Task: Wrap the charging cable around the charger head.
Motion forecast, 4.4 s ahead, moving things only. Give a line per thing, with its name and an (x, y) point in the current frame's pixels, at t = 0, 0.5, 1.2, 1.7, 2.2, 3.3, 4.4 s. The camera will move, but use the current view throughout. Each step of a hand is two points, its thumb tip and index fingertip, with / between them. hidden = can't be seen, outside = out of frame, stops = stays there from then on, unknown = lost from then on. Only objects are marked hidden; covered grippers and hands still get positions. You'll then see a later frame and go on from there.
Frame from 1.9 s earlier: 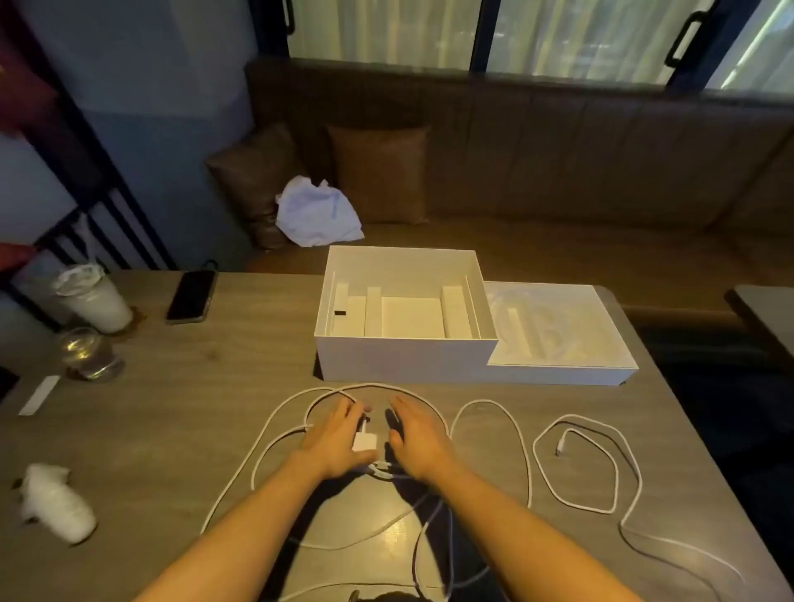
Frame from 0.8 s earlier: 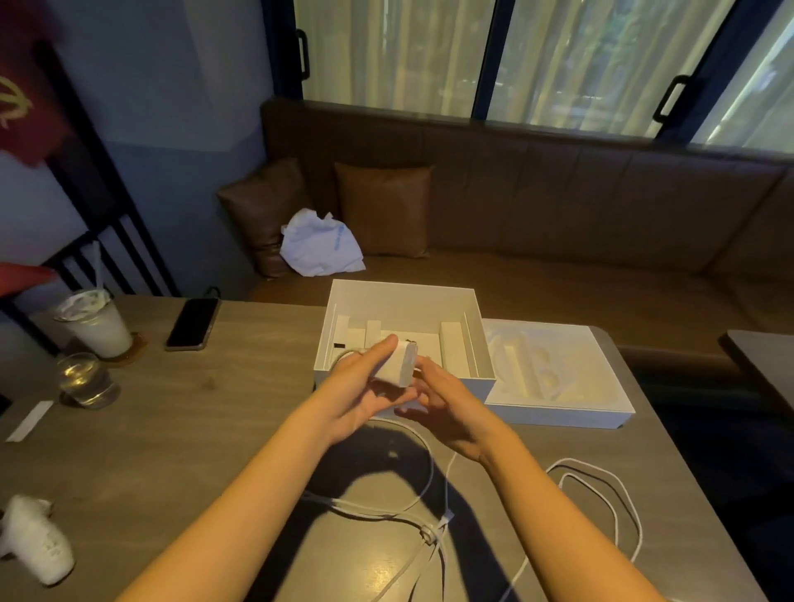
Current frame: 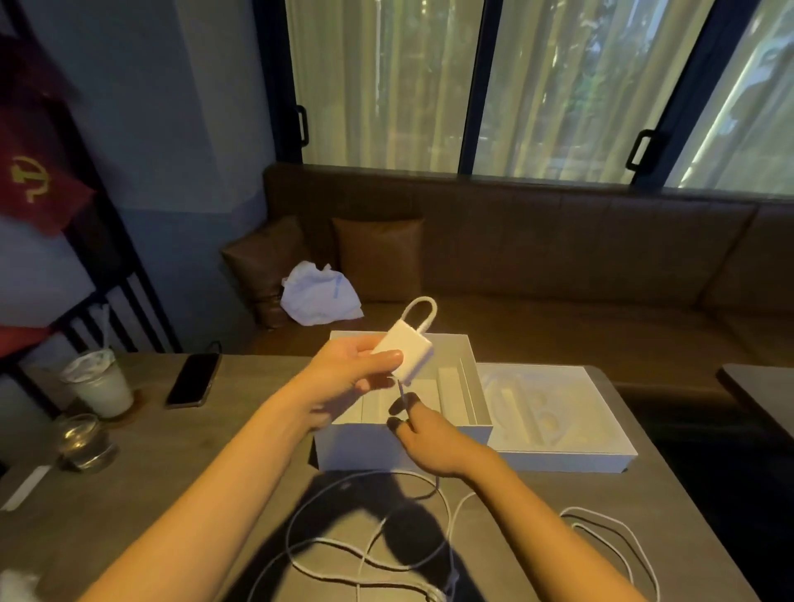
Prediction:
white charger with attached cable: (403, 350) (399, 376) (421, 310) (404, 334) (414, 361) (434, 344) (427, 299)
left hand: (405, 359)/(405, 347) (407, 395)/(404, 362) (422, 325)/(413, 298) (414, 356)/(409, 327) (405, 373)/(426, 345) (427, 353)/(444, 327) (420, 309)/(435, 274)
right hand: (390, 417)/(388, 410) (412, 392)/(399, 387) (426, 352)/(411, 361) (427, 352)/(408, 341) (414, 304)/(412, 299) (438, 293)/(443, 290) (441, 298)/(433, 315)

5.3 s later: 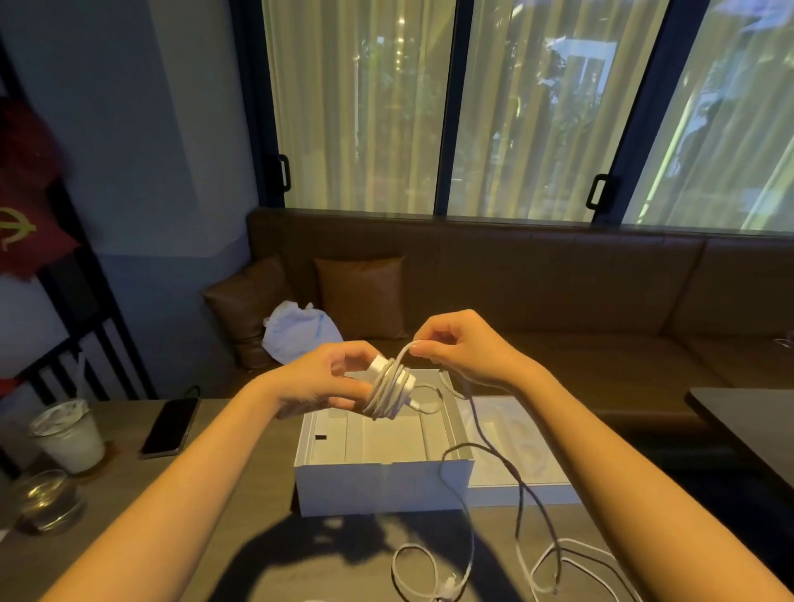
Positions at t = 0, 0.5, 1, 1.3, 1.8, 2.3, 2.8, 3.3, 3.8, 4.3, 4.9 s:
white charger with attached cable: (390, 387) (384, 318) (340, 309) (367, 337) (409, 407) (399, 428) (387, 420) (386, 373) (404, 329) (396, 317) (394, 372)
left hand: (385, 396)/(394, 372) (392, 322)/(393, 303) (340, 317)/(324, 298) (363, 339)/(360, 320) (406, 409)/(423, 379) (398, 420)/(409, 409) (382, 416)/(422, 353) (391, 381)/(406, 343) (399, 333)/(413, 305) (400, 322)/(396, 294) (394, 374)/(413, 348)
right hand: (408, 344)/(408, 350) (402, 359)/(380, 390) (411, 380)/(411, 400) (418, 360)/(420, 355) (431, 346)/(418, 343) (414, 358)/(421, 351) (416, 373)/(404, 368) (457, 359)/(435, 348) (417, 387)/(397, 392) (416, 364)/(402, 368) (450, 333)/(448, 342)

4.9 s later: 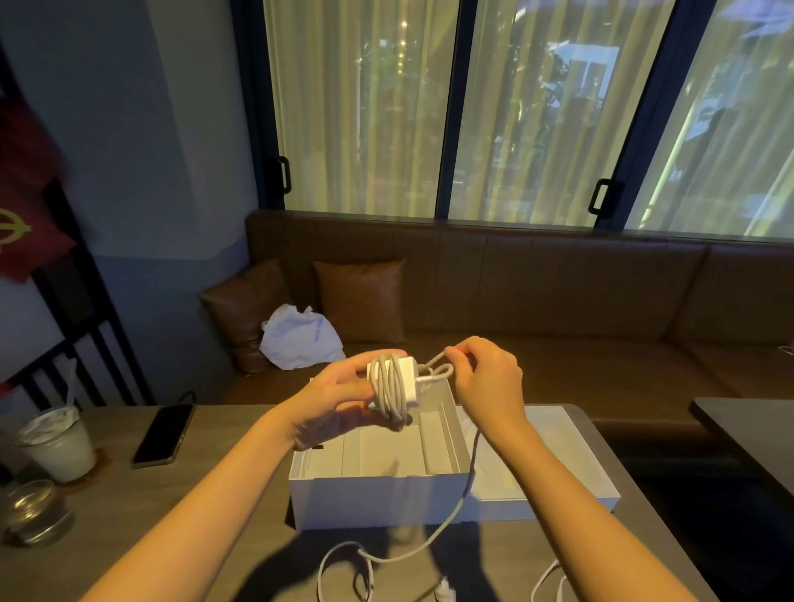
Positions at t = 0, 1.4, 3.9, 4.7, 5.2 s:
white charger with attached cable: (392, 385) (380, 348) (368, 263) (430, 424) (392, 345)
left hand: (392, 388)/(412, 361) (376, 357)/(400, 328) (364, 268)/(369, 243) (423, 431)/(446, 388) (394, 351)/(400, 328)
right hand: (450, 344)/(449, 353) (417, 429)/(415, 427) (426, 451)/(388, 449) (460, 316)/(454, 326) (412, 399)/(403, 388)

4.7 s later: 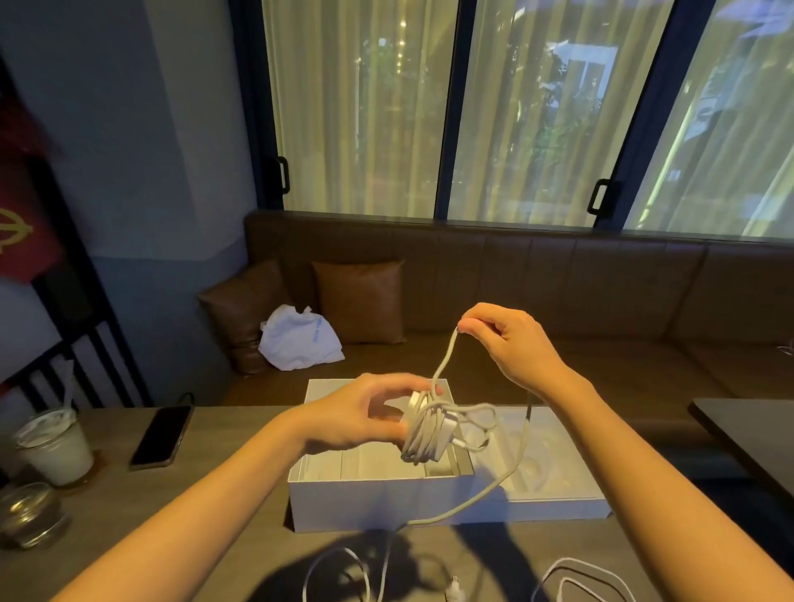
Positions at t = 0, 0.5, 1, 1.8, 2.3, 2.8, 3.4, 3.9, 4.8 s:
white charger with attached cable: (429, 427) (391, 347) (358, 359) (412, 415) (408, 359) (346, 350) (399, 388) (361, 361) (370, 332)
left hand: (422, 434)/(446, 390) (394, 353)/(399, 330) (365, 362)/(354, 340) (410, 432)/(424, 349) (417, 379)/(427, 345) (348, 362)/(353, 333) (394, 408)/(402, 329) (372, 372)/(374, 343) (380, 351)/(378, 320)
right hand: (459, 318)/(454, 328) (411, 402)/(403, 391) (461, 430)/(434, 418) (431, 405)/(419, 408) (405, 425)/(388, 412) (436, 439)/(435, 436) (425, 385)/(409, 386) (412, 425)/(392, 418) (410, 424)/(407, 415)

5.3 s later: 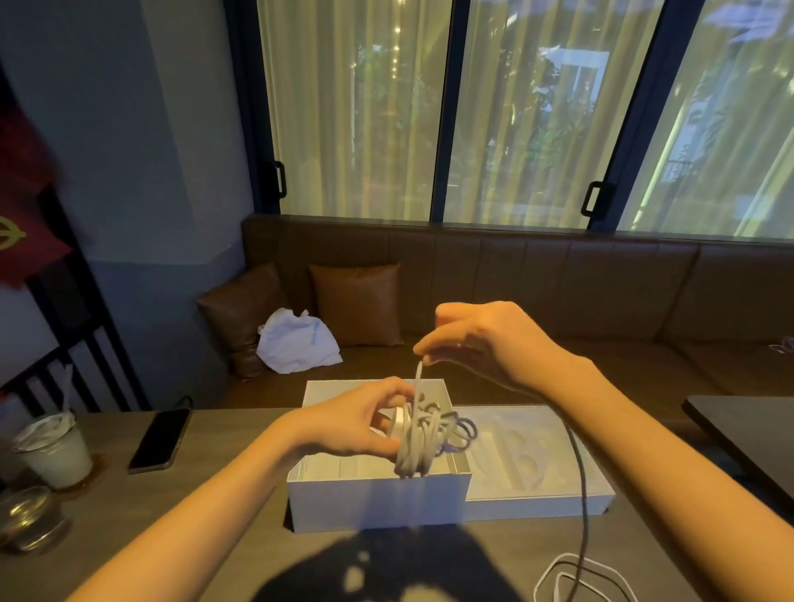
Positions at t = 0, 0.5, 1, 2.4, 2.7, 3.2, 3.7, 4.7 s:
white charger with attached cable: (419, 436) (379, 334) (406, 429) (410, 423) (425, 387) (404, 389) (394, 405) (391, 422)
left hand: (415, 454)/(429, 398) (377, 355)/(373, 318) (400, 439)/(424, 390) (411, 431)/(419, 400) (411, 380)/(416, 369) (419, 395)/(409, 389) (403, 408)/(392, 407) (397, 426)/(380, 417)
right hand: (425, 358)/(411, 351) (413, 418)/(404, 413) (416, 343)/(413, 337) (414, 387)/(407, 378) (440, 355)/(430, 355) (422, 368)/(417, 362) (408, 394)/(406, 378) (412, 417)/(411, 417)

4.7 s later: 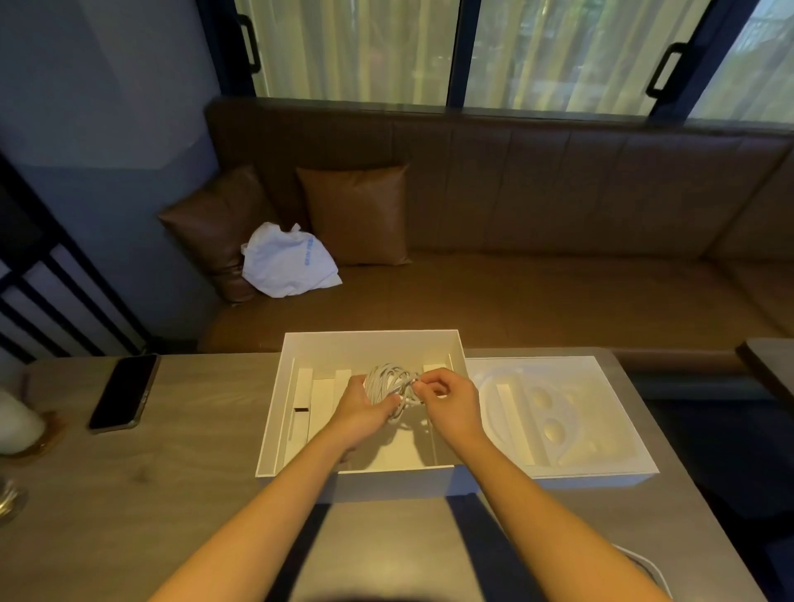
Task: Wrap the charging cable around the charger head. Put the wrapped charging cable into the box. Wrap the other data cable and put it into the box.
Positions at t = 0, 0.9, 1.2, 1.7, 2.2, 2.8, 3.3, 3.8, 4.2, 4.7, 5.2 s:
white charger with attached cable: (391, 389) (400, 430) (397, 433) (404, 432) stops
thin white data cable: (645, 566) (645, 566) (645, 566) (645, 566) outside (599, 573) (580, 416) (441, 286) (340, 367) (397, 357) (362, 308)
left hand: (397, 395)/(377, 379) (420, 434)/(367, 415) (420, 438)/(400, 442) (410, 395)/(400, 376) outside (564, 560)/(565, 569) (601, 445)/(626, 471) (353, 310)/(398, 309) (320, 245)/(312, 206) (385, 376)/(435, 382) (335, 223)/(370, 199)
right hand: (417, 383)/(416, 384) (431, 434)/(435, 433) (424, 442)/(412, 423) (459, 398)/(446, 387) outside (617, 591)/(616, 601) (581, 348)/(559, 337) (470, 295)/(462, 309) (370, 415)/(366, 439) (419, 305)/(452, 296) (368, 347)/(366, 375)

